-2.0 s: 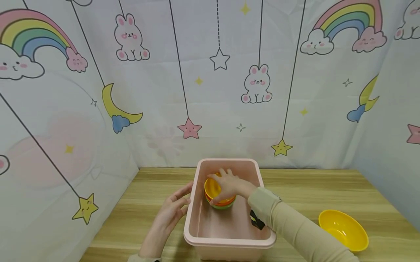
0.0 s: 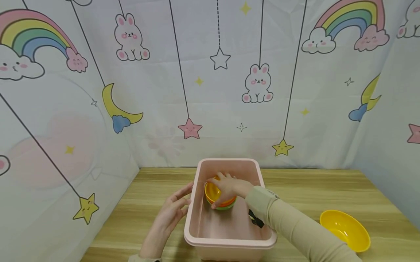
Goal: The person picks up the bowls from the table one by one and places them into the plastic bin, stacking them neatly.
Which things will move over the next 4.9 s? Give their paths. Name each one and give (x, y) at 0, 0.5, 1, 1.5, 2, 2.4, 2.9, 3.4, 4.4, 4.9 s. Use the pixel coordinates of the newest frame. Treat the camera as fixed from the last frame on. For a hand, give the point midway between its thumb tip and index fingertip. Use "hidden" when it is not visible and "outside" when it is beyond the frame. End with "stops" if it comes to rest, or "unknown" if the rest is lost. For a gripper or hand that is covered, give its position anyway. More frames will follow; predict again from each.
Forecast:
right hand: (205, 192) (208, 188) (211, 190) (211, 193) (212, 190) (212, 189) (218, 188) (225, 189) (241, 186) (253, 187)

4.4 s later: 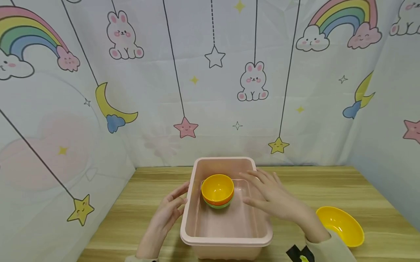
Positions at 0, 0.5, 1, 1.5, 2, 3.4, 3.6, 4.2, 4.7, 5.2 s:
right hand: (237, 184) (249, 185) (257, 187) (266, 191) (274, 191) (296, 204) (299, 206) (304, 211) (310, 215) (310, 214)

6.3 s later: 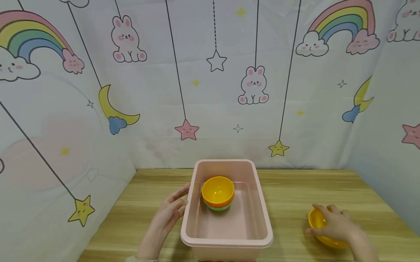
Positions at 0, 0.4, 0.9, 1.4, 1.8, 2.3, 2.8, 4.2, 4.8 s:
yellow plastic bowl: (330, 227) (327, 226) (322, 222) (320, 215) (318, 211) (311, 204) (305, 197) (284, 177) (269, 174)

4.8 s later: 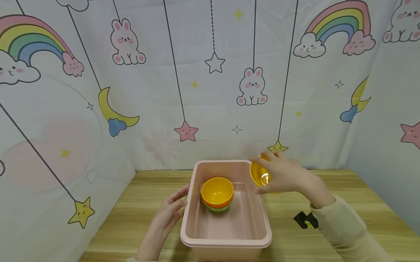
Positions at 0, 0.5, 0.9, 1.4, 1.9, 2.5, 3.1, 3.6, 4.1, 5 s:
yellow plastic bowl: (268, 174) (255, 172) (245, 171) (236, 171) (228, 172) (223, 175) (220, 179) (219, 183) (217, 187) (217, 189)
right hand: (248, 175) (236, 172) (227, 172) (218, 172) (211, 175) (205, 177) (202, 180) (202, 183) (200, 186) (200, 190)

